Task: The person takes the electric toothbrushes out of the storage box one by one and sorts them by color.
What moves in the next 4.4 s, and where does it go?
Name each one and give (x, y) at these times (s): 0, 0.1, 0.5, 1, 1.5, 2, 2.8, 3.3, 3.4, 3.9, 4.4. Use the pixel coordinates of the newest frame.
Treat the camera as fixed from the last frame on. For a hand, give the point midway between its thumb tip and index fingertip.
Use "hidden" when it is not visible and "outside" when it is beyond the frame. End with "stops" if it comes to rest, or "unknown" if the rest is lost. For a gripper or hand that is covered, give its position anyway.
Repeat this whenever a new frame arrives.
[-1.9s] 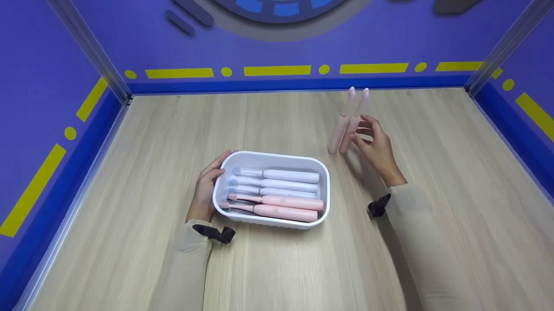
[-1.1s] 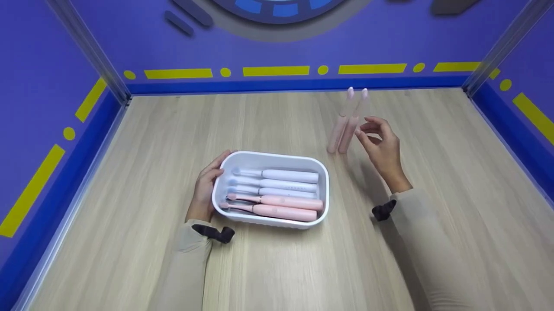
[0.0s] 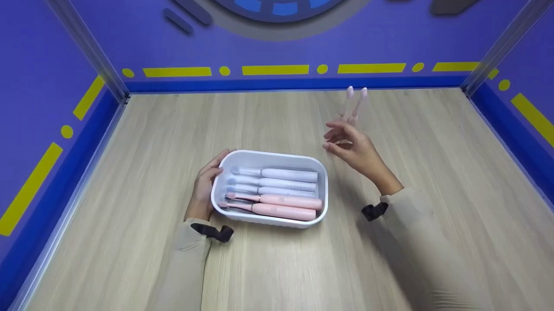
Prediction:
right hand: (328, 140) (325, 141) (308, 153) (295, 170) (289, 183) (284, 189) (282, 196) (284, 204) (285, 205) stops

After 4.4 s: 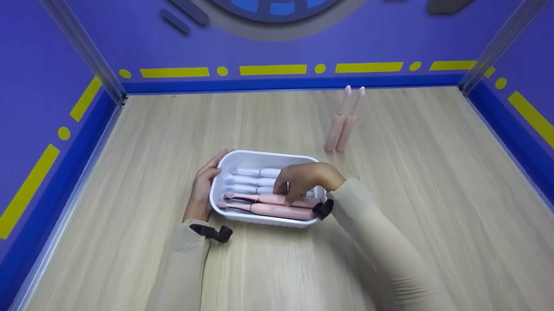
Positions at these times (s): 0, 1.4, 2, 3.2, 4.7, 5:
pink electric toothbrush: (277, 200) (276, 192) (279, 186) (286, 162) (309, 136) (317, 131)
right hand: (287, 204) (284, 195) (285, 190) (292, 168) (315, 145) (323, 140)

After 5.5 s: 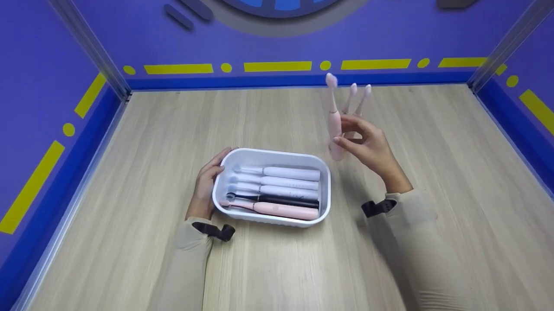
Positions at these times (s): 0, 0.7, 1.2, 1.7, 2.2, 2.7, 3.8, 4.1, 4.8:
pink electric toothbrush: (335, 124) (359, 115) (369, 115) (372, 116) (369, 118) (368, 119) stops
right hand: (339, 134) (362, 126) (370, 125) (373, 126) (371, 126) (369, 125) (367, 128) stops

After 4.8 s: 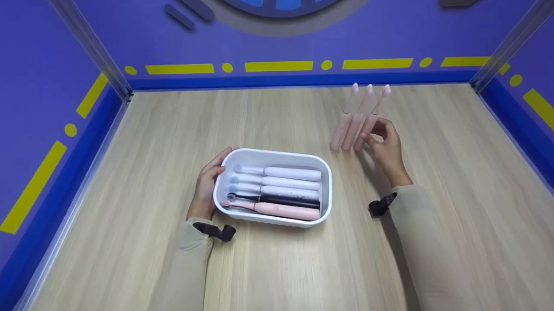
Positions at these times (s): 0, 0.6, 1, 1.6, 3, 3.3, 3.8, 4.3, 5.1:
right hand: (369, 131) (370, 130) (375, 127) (383, 121) (312, 149) (301, 161) (288, 182) (286, 199) (281, 207)

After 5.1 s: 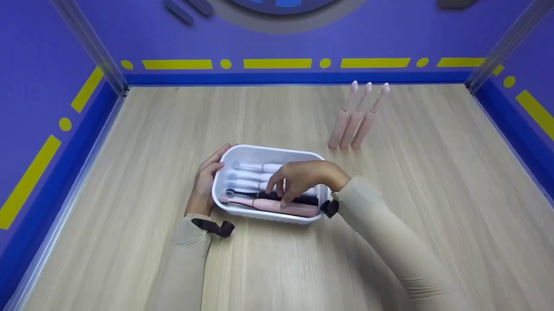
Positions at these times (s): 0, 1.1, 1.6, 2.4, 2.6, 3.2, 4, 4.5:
pink electric toothbrush: (274, 206) (273, 206) (273, 206) (274, 203) (275, 203) (276, 195) (278, 186) (279, 176)
right hand: (279, 203) (283, 210) (284, 211) (286, 210) (286, 207) (287, 199) (290, 191) (290, 182)

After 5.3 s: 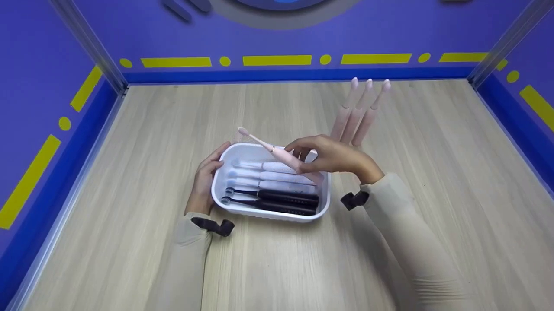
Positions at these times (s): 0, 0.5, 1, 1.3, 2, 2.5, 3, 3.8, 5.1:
pink electric toothbrush: (287, 158) (295, 147) (305, 133) (313, 126) (334, 115) (354, 112) (370, 114) (387, 117) (385, 117)
right hand: (294, 166) (302, 154) (312, 142) (319, 136) (337, 126) (355, 123) (369, 124) (385, 126) (384, 124)

